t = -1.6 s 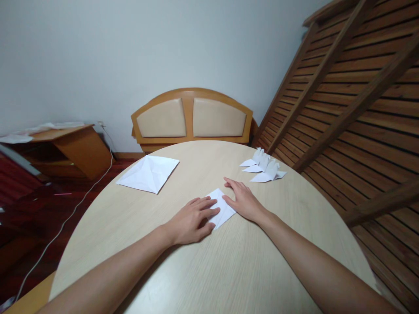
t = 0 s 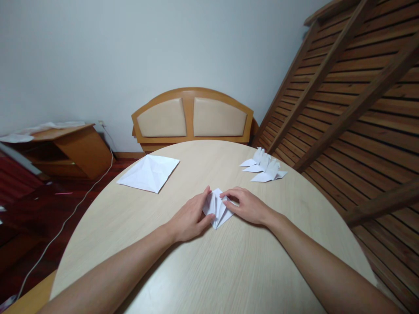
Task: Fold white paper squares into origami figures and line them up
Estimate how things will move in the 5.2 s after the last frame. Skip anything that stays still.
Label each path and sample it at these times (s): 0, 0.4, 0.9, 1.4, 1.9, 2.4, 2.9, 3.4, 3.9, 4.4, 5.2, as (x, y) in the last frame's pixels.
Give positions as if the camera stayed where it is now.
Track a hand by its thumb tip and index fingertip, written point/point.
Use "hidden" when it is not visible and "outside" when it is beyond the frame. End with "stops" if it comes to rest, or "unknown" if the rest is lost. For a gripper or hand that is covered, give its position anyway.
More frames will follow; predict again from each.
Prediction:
partly folded white origami paper: (218, 208) (219, 211) (220, 212) (220, 215) (217, 215) (214, 217) (212, 213) (217, 216) (219, 219) (217, 218) (214, 218)
left hand: (214, 217)/(211, 187) (212, 213)/(209, 187) (210, 208)/(211, 192) (207, 208)/(212, 202) (205, 202)/(203, 198) (204, 199)/(200, 196) (198, 202)/(200, 194) (207, 199)/(207, 202) (207, 201)/(213, 203) (206, 206)/(205, 201) (201, 201)/(200, 190)
right hand: (224, 201)/(219, 198) (230, 208)/(225, 208) (232, 203)/(230, 202) (231, 203)/(228, 200) (221, 199)/(222, 200) (217, 201)/(219, 204) (219, 199)/(223, 203) (221, 197)/(227, 203) (221, 195)/(225, 203) (215, 210)/(215, 191) (213, 227)/(212, 212)

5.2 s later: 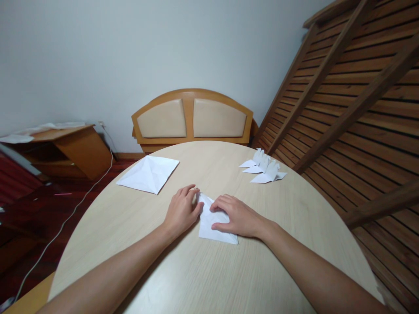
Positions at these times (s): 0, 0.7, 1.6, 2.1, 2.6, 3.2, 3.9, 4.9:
partly folded white origami paper: (213, 220) (213, 211) (215, 205) (214, 200) (216, 197) (215, 200) (213, 200) (210, 197)
left hand: (200, 202)/(200, 191) (203, 206)/(200, 193) (207, 212)/(212, 198) (207, 217)/(214, 201) (202, 199)/(204, 200) (197, 192)/(193, 184) (209, 215)/(215, 204) (210, 214)/(210, 214)
right hand: (213, 229)/(211, 214) (219, 216)/(211, 210) (233, 213)/(229, 214) (230, 203)/(228, 206) (228, 200)/(225, 196) (227, 192)/(223, 183) (223, 198)/(215, 194) (218, 208)/(216, 210)

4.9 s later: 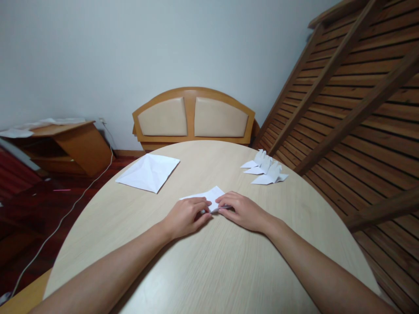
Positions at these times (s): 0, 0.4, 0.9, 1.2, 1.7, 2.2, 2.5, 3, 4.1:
partly folded white origami paper: (211, 198) (212, 200) (209, 194) (209, 195) (211, 203) (214, 207) stops
left hand: (211, 215)/(211, 215) (207, 211)/(213, 206) (205, 208)/(211, 204) (204, 206)/(208, 202) (207, 216)/(210, 199) (211, 234)/(215, 202) (211, 239)/(219, 205) (209, 236)/(220, 205) (210, 229)/(220, 205)
right hand: (220, 210)/(217, 211) (218, 204)/(214, 202) (212, 228)/(211, 198) (221, 221)/(219, 205) (228, 211)/(214, 206) (231, 213)/(217, 212) (228, 213)/(220, 215) (219, 210)/(214, 202) (218, 208)/(214, 192)

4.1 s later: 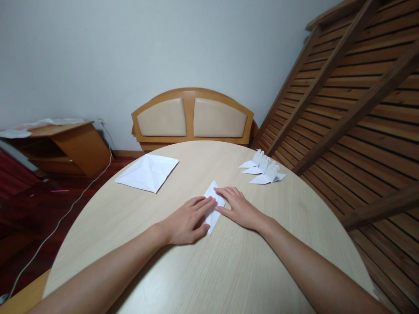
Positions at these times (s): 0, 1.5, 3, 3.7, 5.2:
partly folded white origami paper: (214, 208) (211, 208) (213, 210) (212, 215) (218, 215)
left hand: (208, 227)/(218, 204) (211, 223)/(213, 194) (201, 207)/(206, 205) (199, 205)/(202, 197) (205, 203)/(204, 203)
right hand: (216, 207)/(213, 191) (215, 204)/(209, 194) (224, 211)/(215, 203) (217, 202)/(213, 206) (221, 202)/(217, 197)

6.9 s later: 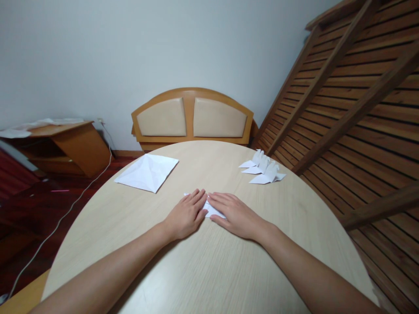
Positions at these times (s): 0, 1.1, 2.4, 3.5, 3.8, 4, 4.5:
partly folded white origami paper: (209, 208) (209, 201) (208, 197) (214, 199) (216, 201) (217, 203) (212, 200)
left hand: (206, 211)/(210, 196) (205, 210)/(212, 207) (202, 215)/(209, 200) (212, 225)/(216, 205) (212, 228)/(219, 208) (212, 230)/(219, 208) (212, 222)/(215, 202)
right hand: (211, 218)/(204, 200) (217, 209)/(208, 206) (210, 225)/(207, 198) (220, 202)/(217, 193) (220, 200)/(214, 191) (220, 198)/(214, 188) (214, 211)/(209, 195)

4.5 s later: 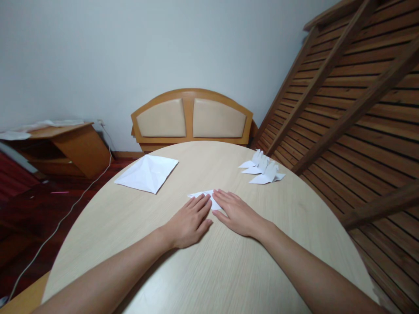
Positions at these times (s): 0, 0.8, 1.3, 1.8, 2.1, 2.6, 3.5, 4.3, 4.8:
left hand: (212, 222)/(215, 203) (202, 205)/(204, 189) (207, 211)/(209, 195) (209, 215)/(211, 192) (206, 210)/(213, 197) (204, 204)/(209, 202) (202, 199)/(200, 201) (209, 216)/(218, 208) (208, 208)/(210, 210)
right hand: (213, 211)/(209, 196) (212, 219)/(209, 196) (219, 215)/(215, 196) (223, 204)/(217, 202) (222, 202)/(217, 202) (225, 207)/(213, 197) (219, 199)/(218, 203) (219, 203)/(215, 197) (217, 213)/(210, 208)

